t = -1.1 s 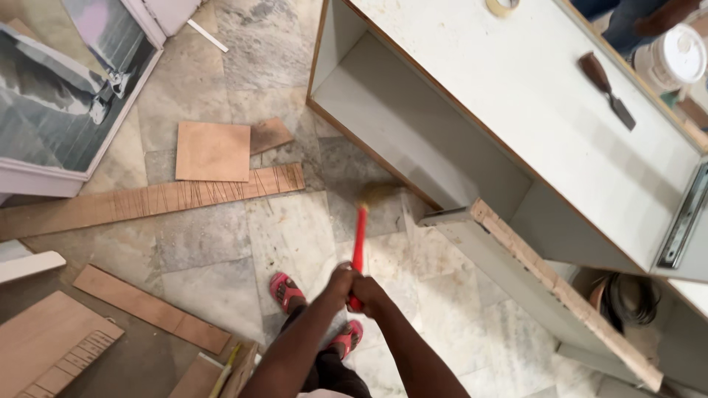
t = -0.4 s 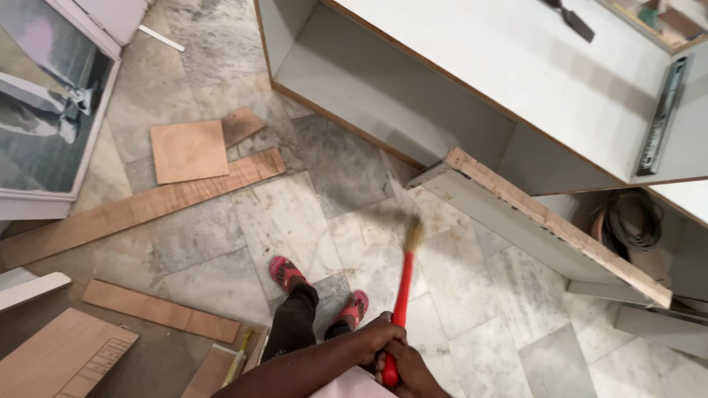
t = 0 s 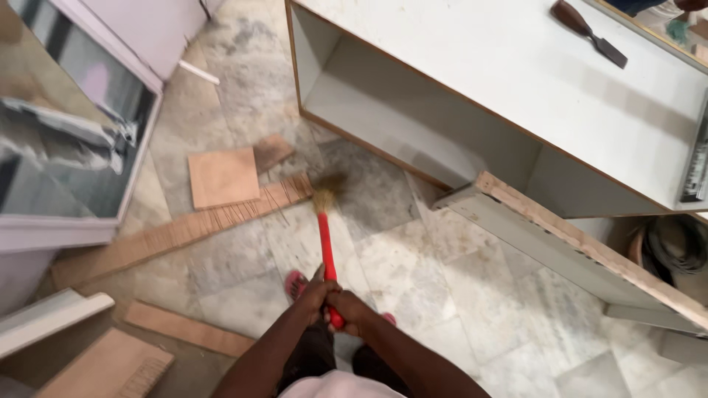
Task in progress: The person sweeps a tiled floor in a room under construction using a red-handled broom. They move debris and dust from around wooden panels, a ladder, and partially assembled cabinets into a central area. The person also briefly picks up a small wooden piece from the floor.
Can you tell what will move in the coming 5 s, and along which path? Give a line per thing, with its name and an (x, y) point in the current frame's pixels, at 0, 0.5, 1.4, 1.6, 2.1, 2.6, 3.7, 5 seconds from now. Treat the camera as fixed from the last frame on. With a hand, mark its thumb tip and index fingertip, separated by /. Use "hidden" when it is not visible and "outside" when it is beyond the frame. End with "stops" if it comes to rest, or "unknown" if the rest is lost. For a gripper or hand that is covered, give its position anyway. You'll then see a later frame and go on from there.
red-handled grass broom: (325, 235) (348, 230) (338, 228) (384, 222) (338, 238) (370, 258) (328, 305) (403, 289)
left hand: (335, 288)/(321, 267) (363, 317)/(344, 279) (391, 346)/(376, 323) (398, 331)/(389, 308) (389, 322)/(385, 334) (401, 308)/(401, 312) (361, 331)/(365, 309) (437, 331)/(458, 324)
right hand: (325, 297)/(322, 303) (350, 338)/(349, 344) (377, 365)/(376, 362) (382, 345)/(387, 348) (389, 352)/(385, 354) (383, 335)/(396, 347) (393, 340)/(381, 333) outside/(530, 383)

